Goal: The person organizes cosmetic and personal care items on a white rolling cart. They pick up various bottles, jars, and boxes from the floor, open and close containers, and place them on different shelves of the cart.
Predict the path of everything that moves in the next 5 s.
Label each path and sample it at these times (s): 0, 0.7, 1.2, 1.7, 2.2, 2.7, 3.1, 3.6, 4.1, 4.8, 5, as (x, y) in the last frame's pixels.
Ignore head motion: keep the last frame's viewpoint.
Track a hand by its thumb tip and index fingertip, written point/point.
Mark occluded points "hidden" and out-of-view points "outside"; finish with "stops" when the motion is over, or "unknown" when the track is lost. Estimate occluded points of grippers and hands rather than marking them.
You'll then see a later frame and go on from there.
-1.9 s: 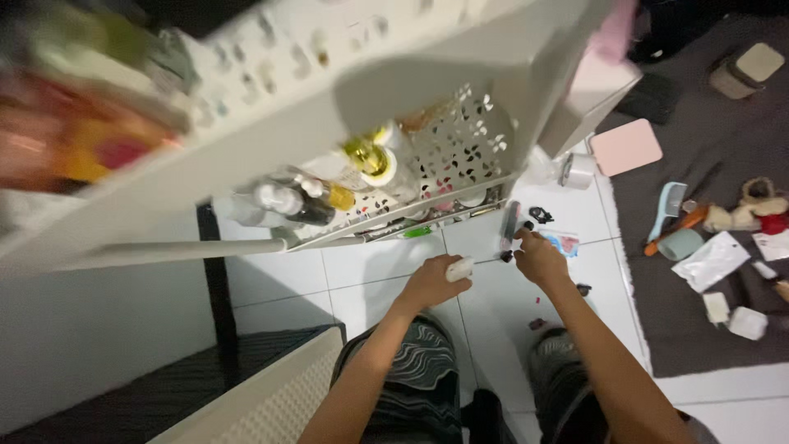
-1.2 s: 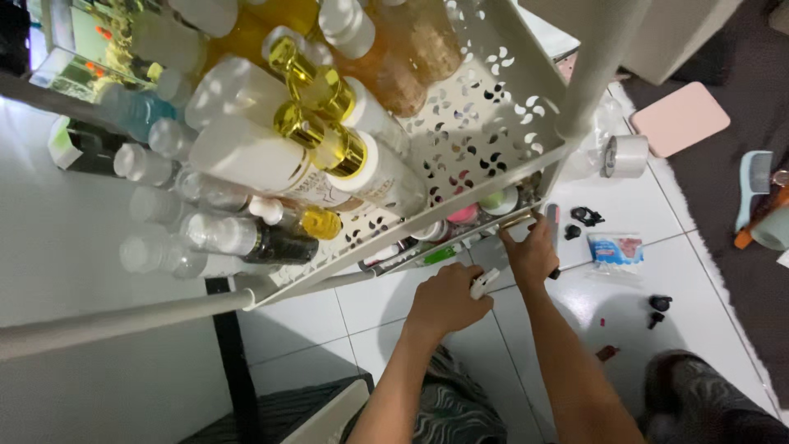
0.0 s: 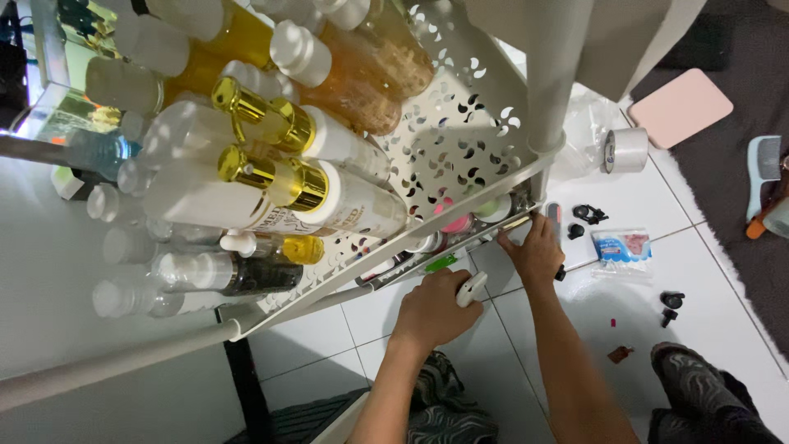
white compact case held with a dark blue compact: (471, 289) (471, 288) (469, 289) (449, 291) (348, 432) outside outside outside outside outside outside
shiny gold cosmetic box: (514, 224) (513, 223) (507, 223) (524, 255) outside outside outside outside outside outside outside
left hand: (477, 308)/(469, 291) (477, 308)/(470, 294) (474, 308)/(465, 291) (459, 314)/(456, 287) outside/(424, 414) outside outside outside outside outside outside
right hand: (497, 237)/(535, 216) (505, 234)/(509, 215) (523, 233)/(508, 216) (542, 262)/(545, 250) outside outside outside unknown

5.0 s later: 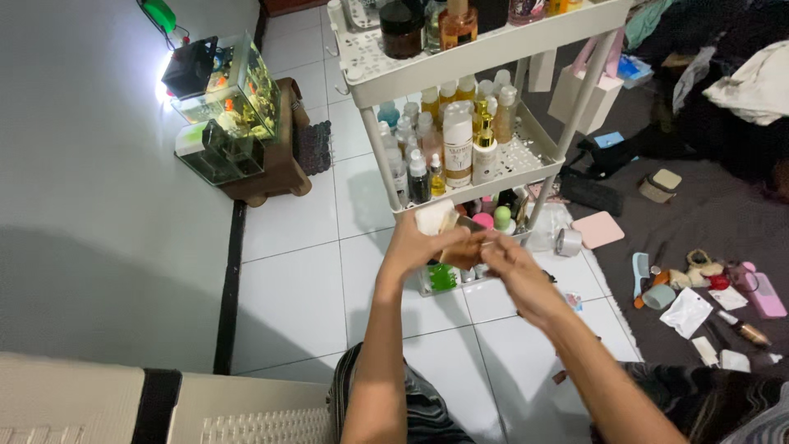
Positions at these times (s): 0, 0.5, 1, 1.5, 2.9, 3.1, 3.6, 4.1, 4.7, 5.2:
white compact case held with a dark blue compact: (433, 217) (407, 205) (443, 216) (425, 226) (420, 214) (412, 212) (424, 217) (419, 213) (425, 214) (427, 215)
shiny gold cosmetic box: (457, 244) (443, 226) (469, 222) (448, 212) (458, 226) (454, 223) (470, 226) stops
rose-gold mirrored compact: (476, 245) (494, 246) (498, 208) (461, 214) (515, 182) (508, 202) (510, 188) (487, 202) hidden hidden
left hand: (464, 231)/(457, 219) (437, 214)/(435, 215) (467, 211)/(471, 202) (442, 209)/(460, 200) (443, 232)/(447, 198) (438, 225)/(434, 195) (458, 234)/(453, 202) (448, 228)/(445, 198) (440, 229)/(454, 205) (452, 227)/(459, 201)
right hand: (484, 249)/(475, 237) (510, 249)/(502, 230) (483, 232)/(514, 180) (473, 226)/(461, 180) (523, 179)/(538, 158) (515, 197)/(523, 171) (519, 184)/(528, 155) (496, 211)/(487, 189) (494, 250)/(480, 186) (500, 243)/(491, 203)

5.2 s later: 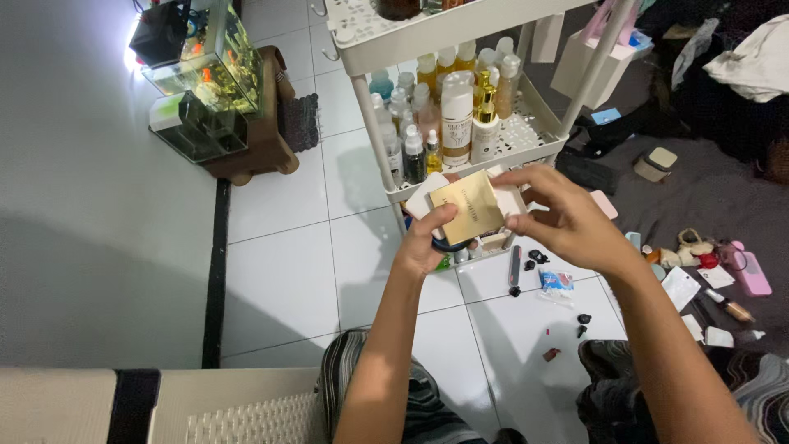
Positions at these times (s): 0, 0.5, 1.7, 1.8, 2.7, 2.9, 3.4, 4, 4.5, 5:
white compact case held with a dark blue compact: (424, 197) (429, 201) (472, 253) (473, 249) (458, 239) (461, 245) (455, 253) (461, 244) (453, 252) (453, 250)
shiny gold cosmetic box: (467, 207) (483, 210) (545, 163) (555, 145) (554, 161) (549, 181) (544, 191) (498, 216) (493, 226) (501, 216)
beige cardboard cosmetic box: hidden hidden (487, 249) (478, 257) (476, 301) (482, 304) (488, 292) (496, 273) (496, 273) (488, 272)
left hand: (451, 210)/(458, 181) (463, 218)/(457, 187) (486, 267)/(473, 247) (488, 261)/(476, 242) (482, 250)/(470, 239) (484, 255)/(473, 252) (478, 258)/(463, 259) (478, 250)/(469, 254) (468, 257)/(461, 261) (470, 256)/(461, 260)
right hand: (503, 227)/(494, 183) (512, 207)/(511, 179) (494, 255)/(485, 243) (484, 255)/(480, 251) (493, 297)/(480, 286) (487, 291)/(490, 275) (478, 275)/(466, 248) (485, 254)/(474, 244) (473, 260)/(471, 249) (467, 315)/(481, 275)

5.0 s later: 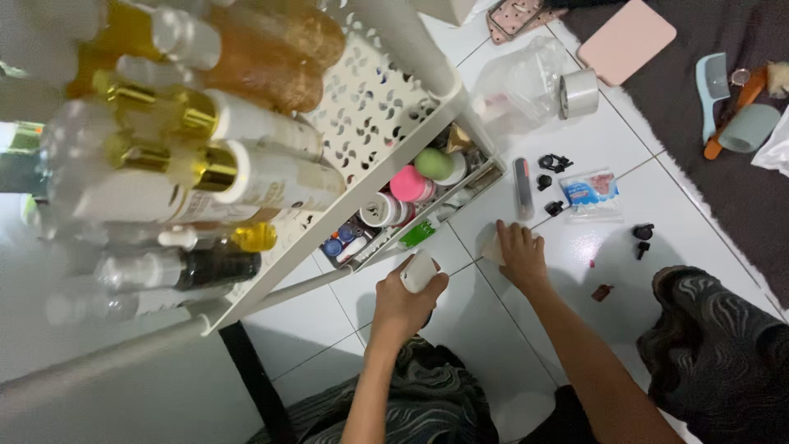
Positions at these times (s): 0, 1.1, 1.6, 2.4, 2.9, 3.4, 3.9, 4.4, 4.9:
white compact case held with a dark blue compact: (418, 271) hidden outside outside outside outside outside outside outside
beige cardboard cosmetic box: (496, 248) outside outside outside outside outside outside outside outside
left hand: (444, 277)/(436, 277) outside/(368, 324) outside outside outside outside outside outside outside
right hand: (500, 271)/(503, 218) outside outside outside outside outside outside outside outside

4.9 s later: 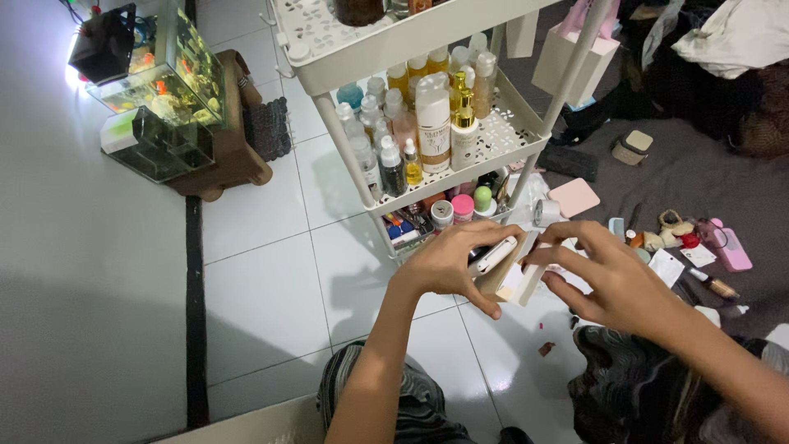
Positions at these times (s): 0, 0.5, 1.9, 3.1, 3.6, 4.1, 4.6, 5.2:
white compact case held with a dark blue compact: (493, 257) (483, 232) (463, 212) (476, 220) (472, 212) (478, 213) (474, 213) (479, 220)
beige cardboard cosmetic box: (509, 271) (508, 237) (488, 204) (499, 217) (496, 207) (502, 210) (501, 211) (498, 220)
left hand: (492, 320)/(518, 230) (499, 283)/(492, 195) (496, 235)/(458, 168) (498, 255)/(471, 180) (503, 255)/(468, 175) (501, 246)/(469, 175) (504, 256)/(470, 176) (500, 265)/(477, 182)
right hand: (547, 280)/(532, 258) (532, 292)/(517, 249) (506, 232)/(500, 212) (501, 220)/(500, 172) (502, 232)/(516, 225) (509, 229)/(521, 191) (491, 234)/(497, 183) (508, 230)/(506, 171)

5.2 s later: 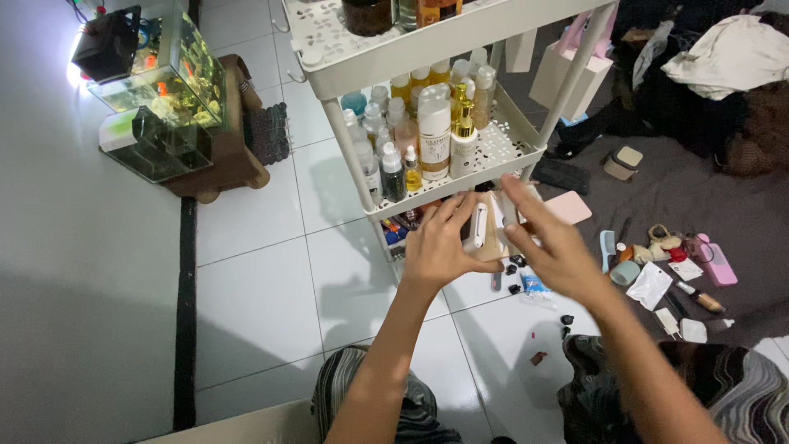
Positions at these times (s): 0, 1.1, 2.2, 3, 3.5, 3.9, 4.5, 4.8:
white compact case held with a dark blue compact: (477, 227) (487, 224) (480, 225) (465, 226) (462, 225) (456, 225) stops
beige cardboard cosmetic box: (496, 227) (496, 206) (500, 221) (503, 231) (502, 240) (492, 241) (493, 234) (497, 240)
left hand: (498, 271)/(475, 190) (473, 244)/(472, 188) (510, 261)/(472, 190) (495, 235)/(484, 229) (491, 234)/(484, 226) (490, 238)/(472, 226) (494, 231)/(476, 213) (492, 234)/(483, 218)
right hand: (505, 236)/(503, 180) (504, 199)/(502, 178) (508, 205)/(491, 173) (503, 227)/(488, 196) (503, 245)/(489, 197) (502, 246)/(485, 186) (499, 225)/(487, 192) (501, 233)/(484, 199)

